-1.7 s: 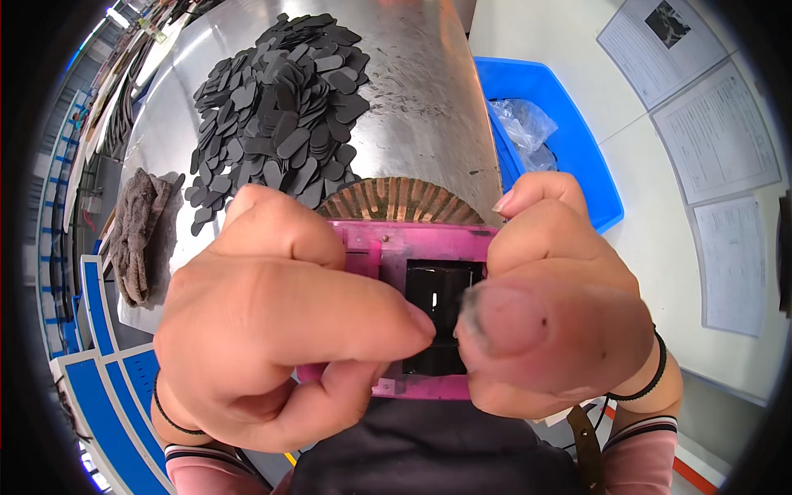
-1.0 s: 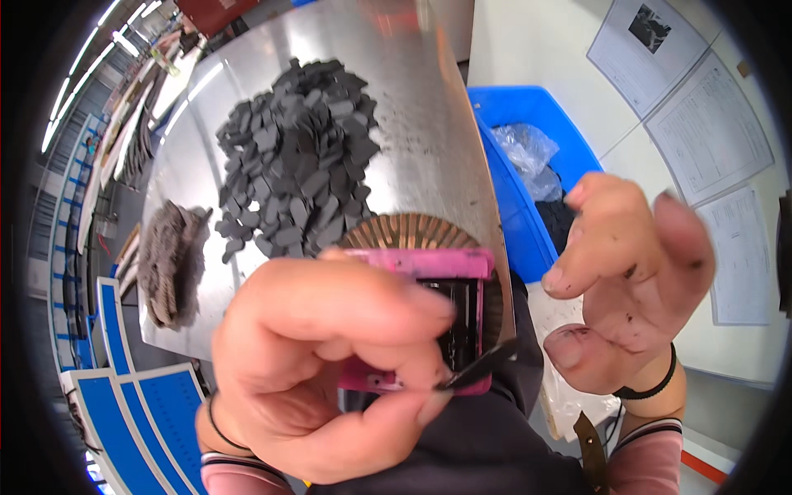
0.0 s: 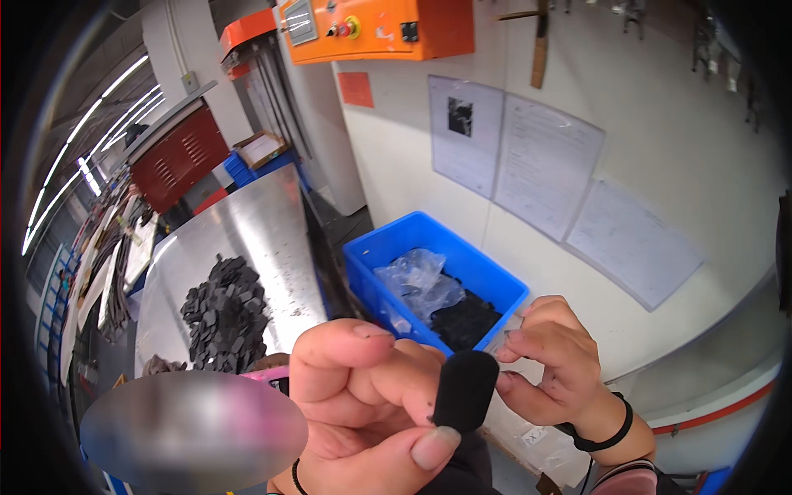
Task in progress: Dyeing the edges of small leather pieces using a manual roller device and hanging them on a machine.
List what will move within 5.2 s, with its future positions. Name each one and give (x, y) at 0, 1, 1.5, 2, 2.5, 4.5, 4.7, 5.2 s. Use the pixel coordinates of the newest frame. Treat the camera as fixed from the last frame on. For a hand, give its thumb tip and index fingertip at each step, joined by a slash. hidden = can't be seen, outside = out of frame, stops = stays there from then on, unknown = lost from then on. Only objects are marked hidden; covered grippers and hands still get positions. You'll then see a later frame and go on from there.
black oval leather piece: (465, 391) (747, 198) (757, 171) (766, 178) hidden hidden hidden hidden
left hand: (439, 446)/(354, 301) (743, 222)/(732, 144) (758, 189)/(746, 126) (752, 206)/(740, 145) (589, 393)/(589, 325) (265, 446)/(245, 423) (281, 445)/(247, 416) (261, 445)/(230, 421)

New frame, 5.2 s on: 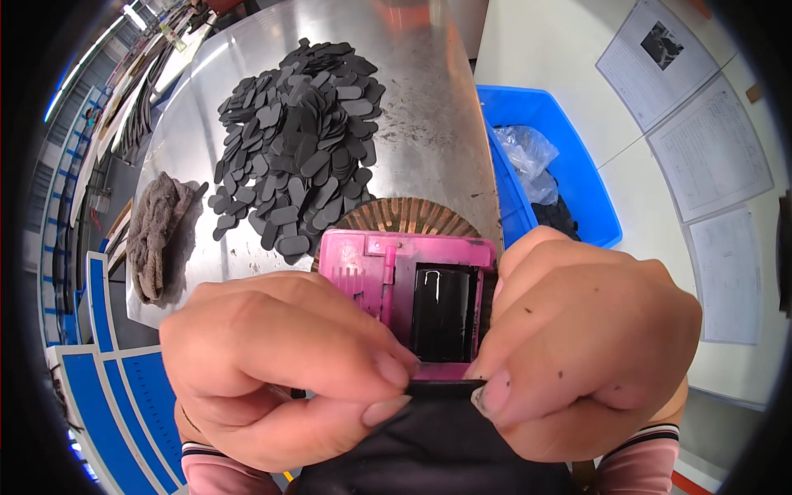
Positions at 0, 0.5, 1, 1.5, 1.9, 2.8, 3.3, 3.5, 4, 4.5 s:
black oval leather piece: (443, 385) (442, 323) (434, 354) (421, 400) (418, 468) (454, 393) (439, 323) (444, 334) (460, 375) (651, 469)
left hand: (416, 432)/(346, 377) (398, 336)/(404, 301) (415, 320)/(461, 306) (417, 426)/(398, 380) (413, 470)/(427, 431) (423, 420)/(318, 349) (387, 335)/(387, 302) (383, 331)/(398, 320) (431, 442)/(362, 294) outside/(381, 68)
right hand: (480, 378)/(473, 375) (474, 323)/(477, 309) (500, 329)/(508, 312) (465, 438)/(525, 397) (478, 443)/(717, 342) (495, 389)/(589, 262) (487, 316)/(447, 250) (501, 320)/(432, 284) (557, 345)/(680, 205) (616, 378)/(674, 318)

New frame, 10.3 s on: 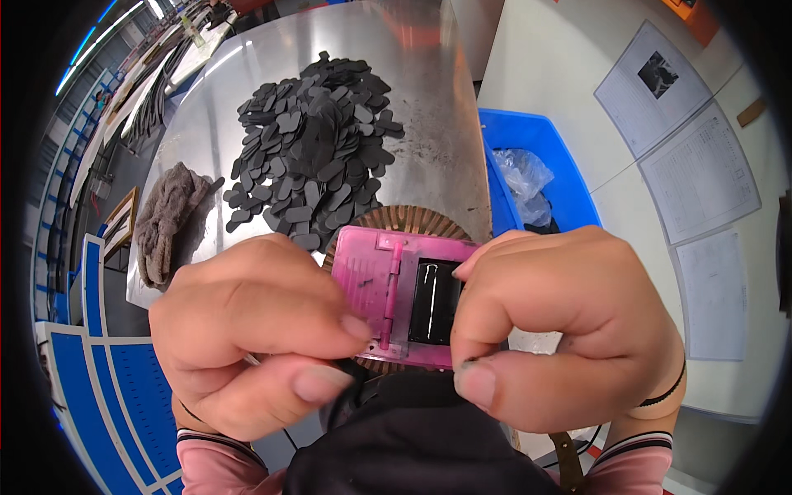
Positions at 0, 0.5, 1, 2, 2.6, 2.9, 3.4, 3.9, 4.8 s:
black oval leather piece: (402, 381) (441, 317) (439, 343) (429, 432) (456, 404) (443, 340) (457, 324) (469, 309) hidden
left hand: (374, 411)/(340, 351) (391, 326)/(392, 309) (408, 312)/(444, 300) (426, 448)/(432, 411) (402, 422)/(335, 367) (408, 382)/(350, 304) (387, 329)/(408, 294) (421, 339)/(447, 260) unknown
right hand: (481, 384)/(490, 372) (468, 315)/(464, 304) (482, 317)/(494, 305) (484, 432)/(678, 335) (487, 401)/(638, 273) (475, 353)/(546, 230) (464, 329)/(462, 321) (520, 326)/(588, 216) (645, 357)/(688, 329)

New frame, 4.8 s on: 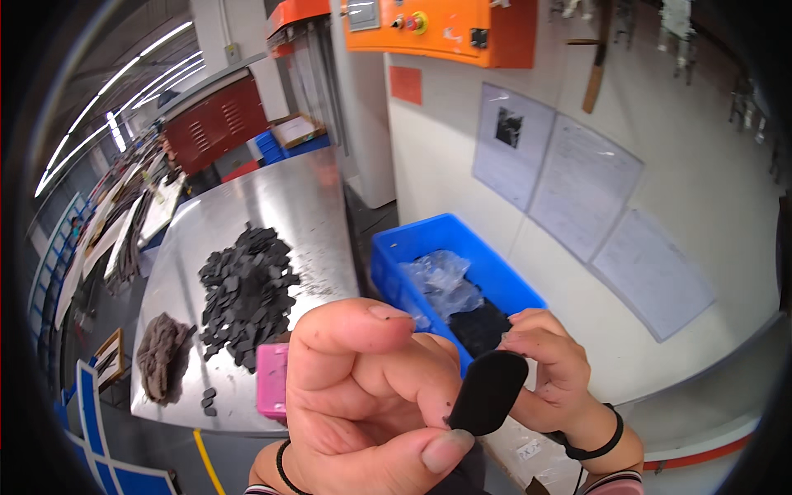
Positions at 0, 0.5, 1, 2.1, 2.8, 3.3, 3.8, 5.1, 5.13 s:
black oval leather piece: (488, 392) (687, 282) (763, 231) (774, 213) hidden hidden hidden hidden hidden
black oval leather piece: hidden hidden hidden hidden hidden hidden (307, 277) (296, 386) (297, 390)
left hand: (453, 448)/(350, 274) (680, 322)/(663, 209) (761, 258)/(758, 180) (759, 242)/(753, 181) (492, 439)/(494, 395) (232, 385)/(221, 374) (164, 348)/(157, 351) (300, 422)/(273, 369) (303, 420)/(274, 370)
right hand: (495, 379)/(501, 342) (710, 268)/(727, 225) unknown

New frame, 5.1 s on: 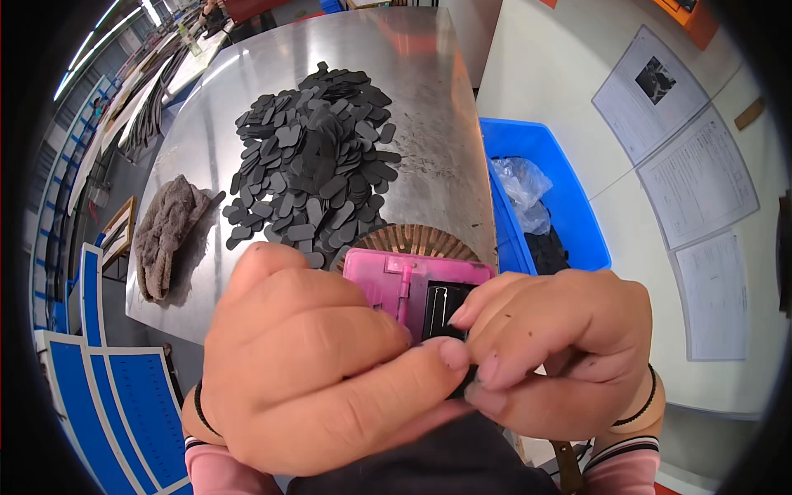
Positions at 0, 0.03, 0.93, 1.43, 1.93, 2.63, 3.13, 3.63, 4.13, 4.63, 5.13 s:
black oval leather piece: (460, 366) (463, 376) (446, 366) (439, 337) (431, 362) (412, 418) (452, 422) (447, 372) (480, 352) (503, 337) (585, 424)
left hand: (443, 419)/(435, 345) (446, 415)/(439, 348) (408, 412)/(370, 353) (400, 348)/(401, 318) (411, 329)/(459, 316) (406, 435)/(411, 383) (433, 456)/(421, 401) (424, 404)/(325, 328) (393, 347)/(411, 330) (437, 354)/(477, 334) (540, 471)/(412, 213)
right hand: (477, 392)/(485, 379) (478, 397)/(487, 382) (489, 377)/(515, 342) (478, 335)/(475, 326) (501, 332)/(506, 320) (476, 442)/(546, 356) (492, 417)/(630, 275) (486, 383)/(531, 232) (487, 335)/(449, 307) (522, 345)/(607, 219) (570, 370)/(618, 299)

